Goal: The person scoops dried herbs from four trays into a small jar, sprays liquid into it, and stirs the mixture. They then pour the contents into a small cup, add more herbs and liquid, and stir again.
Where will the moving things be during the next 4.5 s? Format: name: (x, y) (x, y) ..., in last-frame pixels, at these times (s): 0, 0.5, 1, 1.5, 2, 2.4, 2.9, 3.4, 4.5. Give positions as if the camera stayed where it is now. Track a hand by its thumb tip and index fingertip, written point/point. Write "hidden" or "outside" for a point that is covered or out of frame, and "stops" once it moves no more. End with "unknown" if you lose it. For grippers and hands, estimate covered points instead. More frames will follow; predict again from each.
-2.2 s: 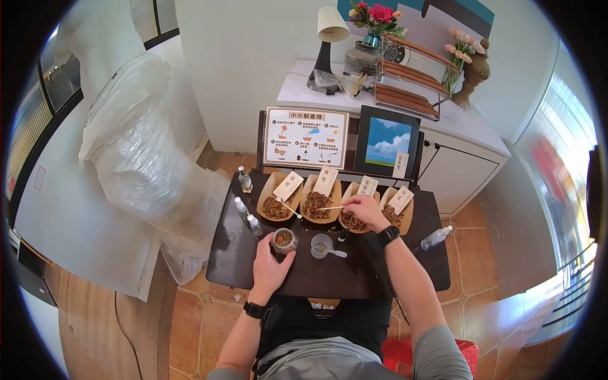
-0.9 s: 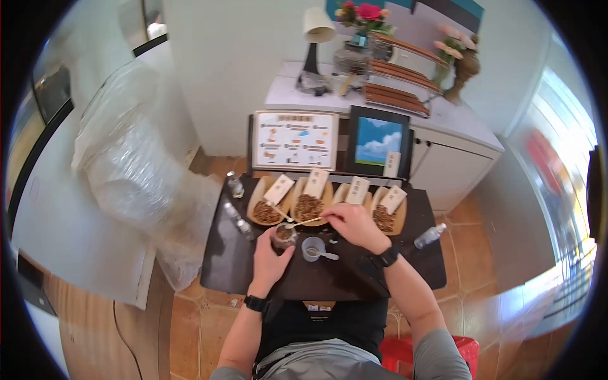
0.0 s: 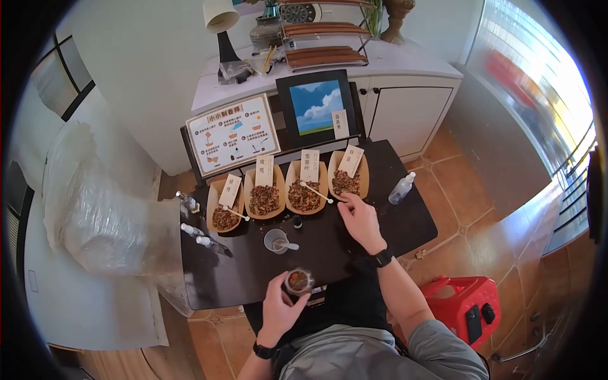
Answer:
small glass jar of herbs: (298, 283) (328, 235) stops
clear spray bottle with white nozzle: (402, 188) (402, 188) (402, 188) (391, 200) (363, 214) (355, 224) (350, 221) stops
left hand: (305, 295)/(285, 273) (334, 249)/(317, 225) (331, 248)/(314, 224) (331, 250)/(315, 226) stops
right hand: (340, 206)/(342, 196) (355, 239)/(353, 233) (393, 207)/(414, 195) (382, 202)/(389, 190) (367, 219)/(370, 199) (362, 225)/(351, 213) (355, 221)/(342, 214) stops

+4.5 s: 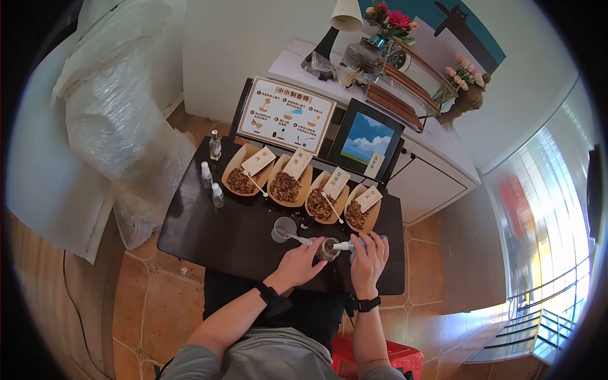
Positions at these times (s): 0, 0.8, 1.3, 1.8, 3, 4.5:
clear spray bottle with white nozzle: (356, 245) (358, 243) (393, 239) (395, 242) (399, 223) (402, 225)
round translucent jar lid: (356, 259) (356, 259) (356, 259) (356, 259) (356, 259) (329, 247)
right hand: (360, 247)/(355, 236) (361, 246)/(356, 235) (383, 240)/(397, 233) (378, 246)/(403, 240) (385, 227)/(403, 223) (327, 257)/(337, 247)

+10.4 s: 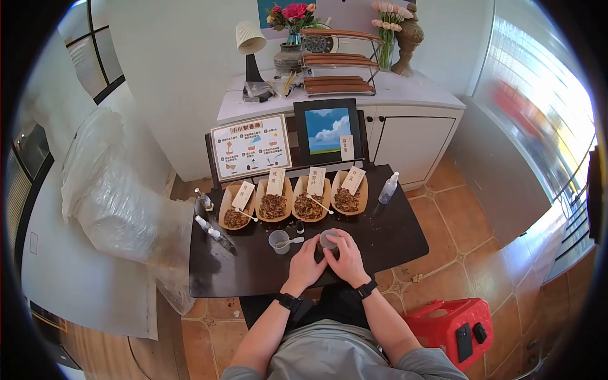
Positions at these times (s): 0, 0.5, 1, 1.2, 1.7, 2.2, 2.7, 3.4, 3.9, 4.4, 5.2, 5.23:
small glass jar of herbs: (325, 245) (325, 245) (325, 244) (325, 245) (324, 245) (332, 240) (348, 231) (353, 231) (357, 230) (364, 228) (362, 230) (360, 230)
round translucent jar lid: (329, 239) (329, 238) (329, 239) (329, 239) (328, 239) (335, 236) (349, 225) (356, 225) (359, 224) (367, 221) (365, 223) (363, 224)

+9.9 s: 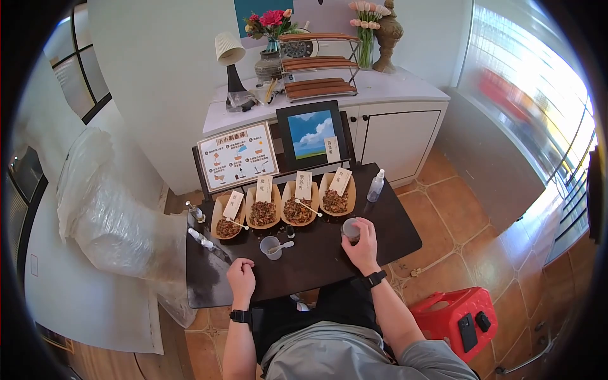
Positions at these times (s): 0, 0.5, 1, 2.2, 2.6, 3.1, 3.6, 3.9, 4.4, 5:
small glass jar of herbs: (351, 233) (350, 234) (349, 233) (309, 256) (306, 257) (304, 259) (304, 258) (305, 258) (309, 256) (310, 252)
round translucent jar lid: (352, 228) (350, 228) (350, 228) (309, 250) (305, 251) (300, 254) (299, 255) (301, 254) (365, 223) (363, 228)
left hand: (244, 263)/(250, 263) (244, 264)/(250, 263) (244, 264)/(250, 263) (310, 269)/(301, 249) (313, 266)/(300, 246) (313, 267)/(300, 246) (313, 268)/(301, 248) (314, 268)/(300, 246) (315, 268)/(300, 246) (309, 265)/(297, 243)
right hand: (345, 237)/(355, 224) (344, 236)/(353, 225) (344, 236)/(353, 226) (310, 256)/(313, 244) (303, 259)/(312, 239) (311, 260)/(298, 245) (304, 264)/(296, 245) (309, 260)/(299, 244) (360, 229)/(366, 221) (314, 264)/(311, 238)

